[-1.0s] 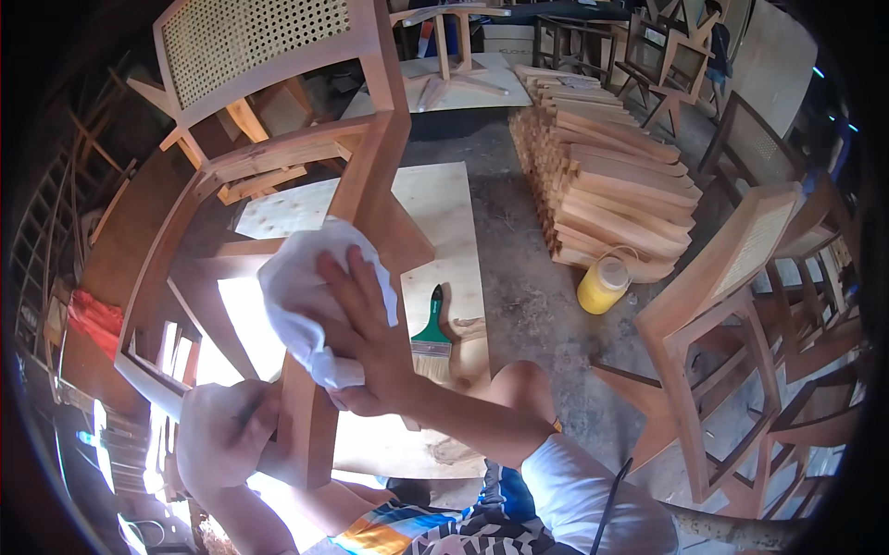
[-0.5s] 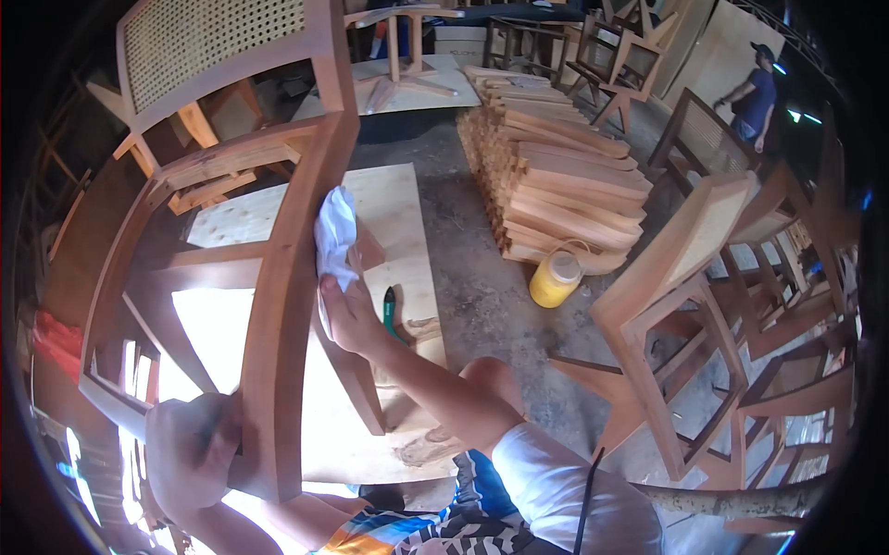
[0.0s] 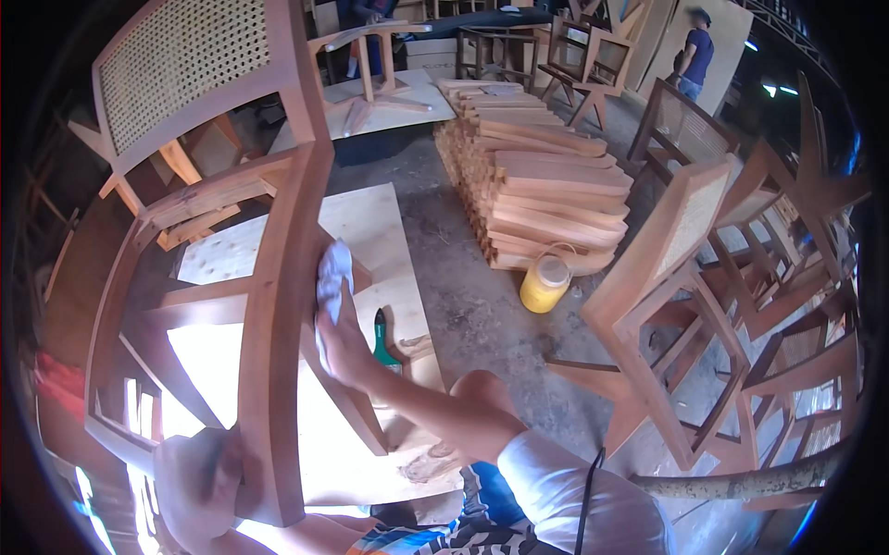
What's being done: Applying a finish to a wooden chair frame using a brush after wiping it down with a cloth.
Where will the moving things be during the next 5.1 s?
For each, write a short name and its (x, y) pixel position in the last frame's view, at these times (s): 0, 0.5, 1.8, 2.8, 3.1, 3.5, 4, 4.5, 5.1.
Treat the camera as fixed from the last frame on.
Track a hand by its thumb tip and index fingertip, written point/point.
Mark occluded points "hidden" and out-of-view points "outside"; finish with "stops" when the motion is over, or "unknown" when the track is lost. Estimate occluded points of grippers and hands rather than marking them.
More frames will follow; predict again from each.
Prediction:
wooden chair frame with cane back: (229, 257) (220, 265) (205, 295) (223, 285) (242, 274) (230, 269) (231, 290) (232, 277) (217, 302)
white cloth: (333, 280) (319, 290) (341, 292) (332, 216) (347, 220) (309, 273) (274, 351) (256, 365) (285, 387)
left hand: (236, 451)/(232, 453) (233, 451)/(228, 452) (239, 447)/(236, 455) (286, 504)/(228, 434) (324, 469)/(295, 476) (168, 500)/(139, 481) (105, 460)/(103, 443) (85, 387)/(89, 373) (145, 427)/(147, 432)
right hand: (320, 316)/(318, 283) (321, 334)/(311, 289) (330, 319)/(333, 284) (319, 243)/(325, 216) (339, 217)/(331, 219) (290, 281)/(291, 274) (254, 367)/(262, 336) (233, 375)/(245, 339) (273, 406)/(288, 390)

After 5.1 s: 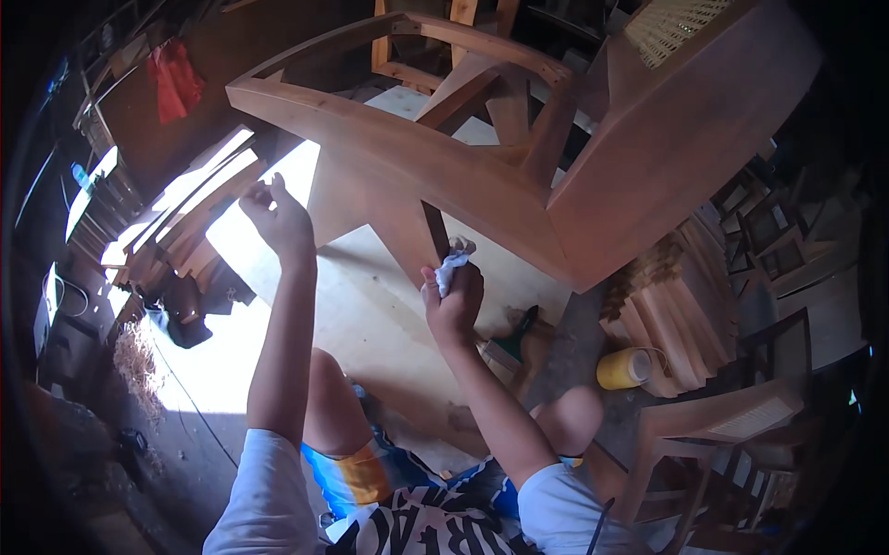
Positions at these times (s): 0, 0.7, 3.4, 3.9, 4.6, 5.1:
wooden chair frame with cane back: (479, 160) (461, 157) (518, 170) (518, 170) (513, 175) (474, 157)
white cloth: (450, 268) (462, 278) (509, 254) (508, 255) (521, 246) (509, 242)
left hand: (276, 175)/(266, 180) (363, 216)/(405, 208) (470, 273)/(510, 214) (499, 292)/(513, 222) (514, 276)/(544, 233) (553, 292)/(539, 214)
right hand: (424, 272)/(448, 272) (419, 299)/(467, 260) (529, 359)/(531, 350) (585, 326)/(580, 311) (672, 298)/(666, 223) (676, 287)/(660, 222)

